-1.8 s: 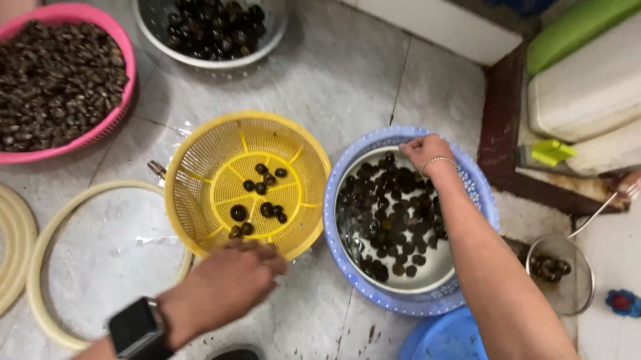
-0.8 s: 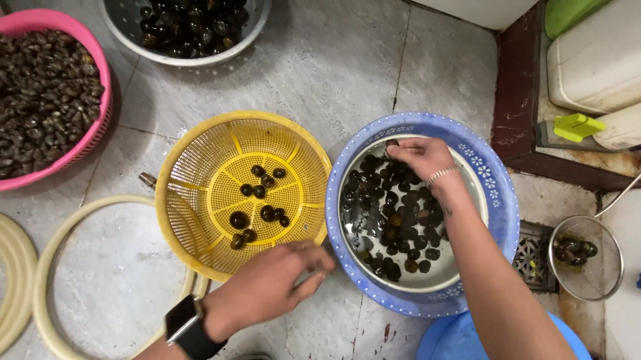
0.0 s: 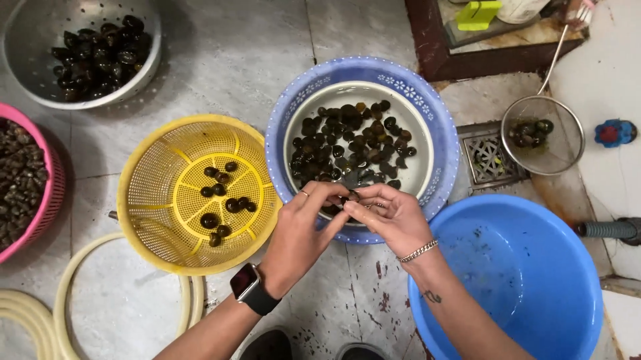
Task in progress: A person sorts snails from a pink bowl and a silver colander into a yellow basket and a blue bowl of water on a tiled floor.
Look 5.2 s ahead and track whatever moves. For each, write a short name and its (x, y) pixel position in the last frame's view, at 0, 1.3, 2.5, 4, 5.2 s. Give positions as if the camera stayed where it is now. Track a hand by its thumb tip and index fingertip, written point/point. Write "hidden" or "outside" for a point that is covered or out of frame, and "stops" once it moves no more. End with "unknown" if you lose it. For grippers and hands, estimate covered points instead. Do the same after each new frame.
small dark snail: (346, 202) (242, 187) hidden hidden hidden
small dark snail: hidden (412, 151) (358, 197) (400, 177) hidden
left hand: (347, 212)/(347, 194) (252, 198)/(247, 169) (341, 208)/(342, 191) (333, 209)/(340, 194) (322, 215)/(330, 204)
right hand: (346, 209)/(351, 194) (423, 160)/(420, 145) (363, 203)/(356, 186) (406, 184)/(411, 174) (379, 162)/(380, 153)

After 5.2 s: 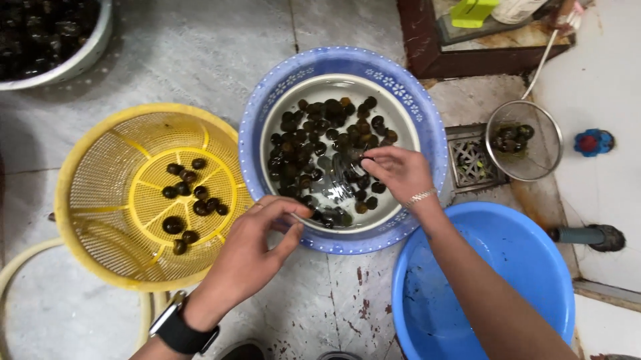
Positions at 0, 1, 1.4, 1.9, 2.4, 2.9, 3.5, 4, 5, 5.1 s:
dark brown snail: (359, 157) (328, 216) (329, 218) (328, 218) (328, 220) (327, 220) (328, 218) (328, 214) (321, 212) (320, 213)
left hand: (302, 229)/(311, 215) (332, 232)/(320, 209) (332, 233)/(319, 218) (325, 231)/(322, 213) (324, 233)/(327, 218) (323, 233)/(326, 219) (321, 233)/(325, 223) (321, 229)/(317, 215) (313, 224)/(312, 208) (316, 224)/(314, 208)
right hand: (363, 166)/(364, 156) (343, 213)/(331, 203) (345, 217)/(335, 204) (341, 224)/(338, 203) (338, 225)/(338, 203) (336, 225)/(337, 203) (337, 226)/(337, 205) (342, 222)/(341, 206) (327, 221)/(328, 201) (328, 221)/(329, 202)

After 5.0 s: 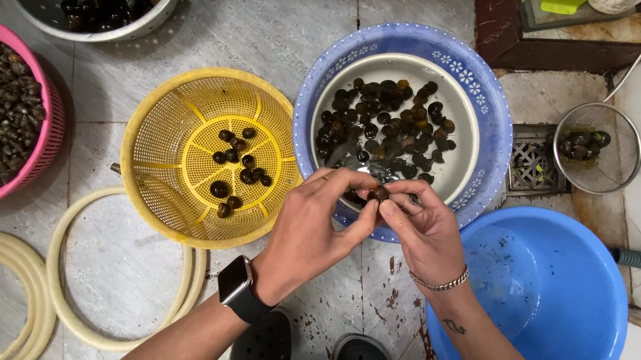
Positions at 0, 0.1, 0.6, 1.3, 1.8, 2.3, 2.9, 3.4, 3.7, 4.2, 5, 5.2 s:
dark brown snail: (380, 193) (379, 194) (381, 202) (381, 202) (380, 202) (333, 192) hidden hidden hidden hidden hidden hidden
glossy black snail: hidden hidden hidden hidden hidden hidden hidden (363, 158) (359, 154) (352, 185) stops
left hand: (374, 203)/(376, 187) (377, 204)/(378, 188) (378, 209)/(384, 196) (376, 208)/(385, 195) (376, 210)/(384, 197) (313, 175)/(328, 154) (287, 169)/(295, 153) (300, 177)/(309, 163) (309, 182)/(316, 166) (344, 182)/(350, 166) (354, 201)/(345, 185) (354, 201)/(341, 195)
right hand: (383, 203)/(384, 184) (384, 204)/(386, 185) (384, 210)/(389, 192) (384, 211)/(390, 193) (383, 212)/(389, 195) (335, 203)/(340, 185) (385, 154)/(380, 140) (364, 167)/(359, 154) (359, 160)/(359, 147) (365, 180)/(344, 185) (367, 195)/(352, 176) (368, 195)/(352, 175)

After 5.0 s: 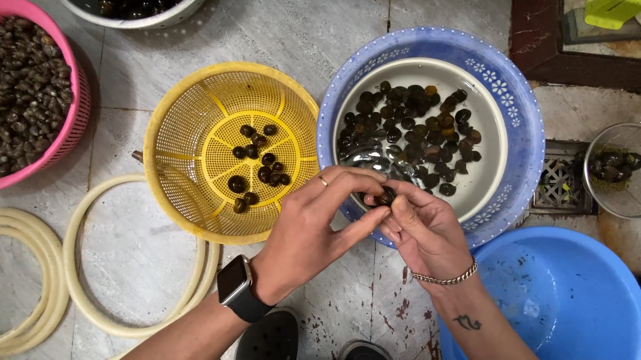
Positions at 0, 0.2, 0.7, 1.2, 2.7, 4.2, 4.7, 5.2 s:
small light brown snail: hidden hidden hidden hidden hidden (418, 166) (353, 178) (277, 193)
left hand: (387, 213)/(378, 196) (387, 213)/(373, 206) (385, 212)/(376, 196) (385, 213)/(374, 202) (366, 220)/(369, 200) (364, 219)/(367, 207) (389, 247)/(383, 242) (382, 260)/(376, 256)
right hand: (394, 205)/(379, 184) (395, 205)/(379, 183) (392, 205)/(376, 185) (391, 204)/(372, 183) outside/(602, 146) (415, 171)/(408, 162) (355, 194)/(351, 178) (406, 172)/(395, 155)

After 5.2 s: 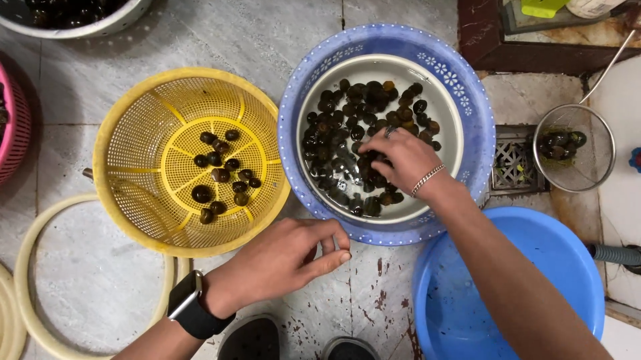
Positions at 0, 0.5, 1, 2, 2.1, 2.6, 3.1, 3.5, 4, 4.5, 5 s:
dark olive snail: hidden hidden (377, 175) (339, 196) (329, 195) (237, 176) (250, 187) (260, 195) stops
round brown snail: hidden hidden hidden hidden hidden hidden hidden hidden (383, 208) (389, 251) (376, 258)
left hand: (349, 258)/(343, 254) (346, 257)/(343, 254) (345, 255)/(344, 253) (332, 199)/(331, 188) (328, 196)/(327, 184) (251, 185)/(246, 164) (274, 173)/(280, 153) (337, 191)/(347, 177) (374, 220)/(381, 196) (379, 258)/(387, 236) (368, 262)/(376, 249)
right hand: (372, 167)/(359, 152) (375, 183)/(358, 168) (376, 191)/(373, 171) (339, 213)/(339, 183) (337, 213)/(333, 179) (378, 205)/(368, 192) (380, 212)/(366, 190) (385, 214)/(382, 197) (384, 224)/(382, 205) (383, 264)/(383, 244) (376, 270)/(372, 247)

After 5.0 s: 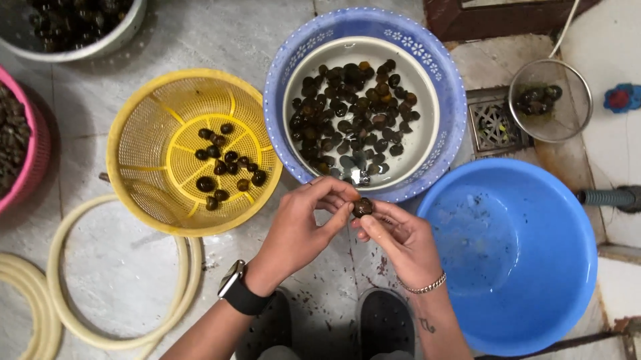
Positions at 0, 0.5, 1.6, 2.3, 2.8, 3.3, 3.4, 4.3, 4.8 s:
round brown snail: (363, 207) (358, 212) (355, 212) (343, 217) (241, 178) hidden hidden hidden hidden
thin metal pin: hidden hidden hidden hidden (223, 185) (329, 161) hidden hidden hidden
left hand: (353, 208)/(358, 195) (354, 225)/(352, 206) (349, 223)/(346, 210) (345, 232)/(347, 205) (246, 187)/(234, 169) (330, 170)/(331, 168) (340, 174)/(338, 175) (361, 180)/(345, 175) (362, 188)/(351, 187)
right hand: (365, 220)/(361, 203) (361, 225)/(355, 208) (358, 226)/(353, 213) (348, 232)/(344, 215) (377, 176)/(366, 163) (378, 186)/(365, 176) (379, 186)/(367, 176) (379, 187)/(367, 169) (378, 186)/(364, 167)

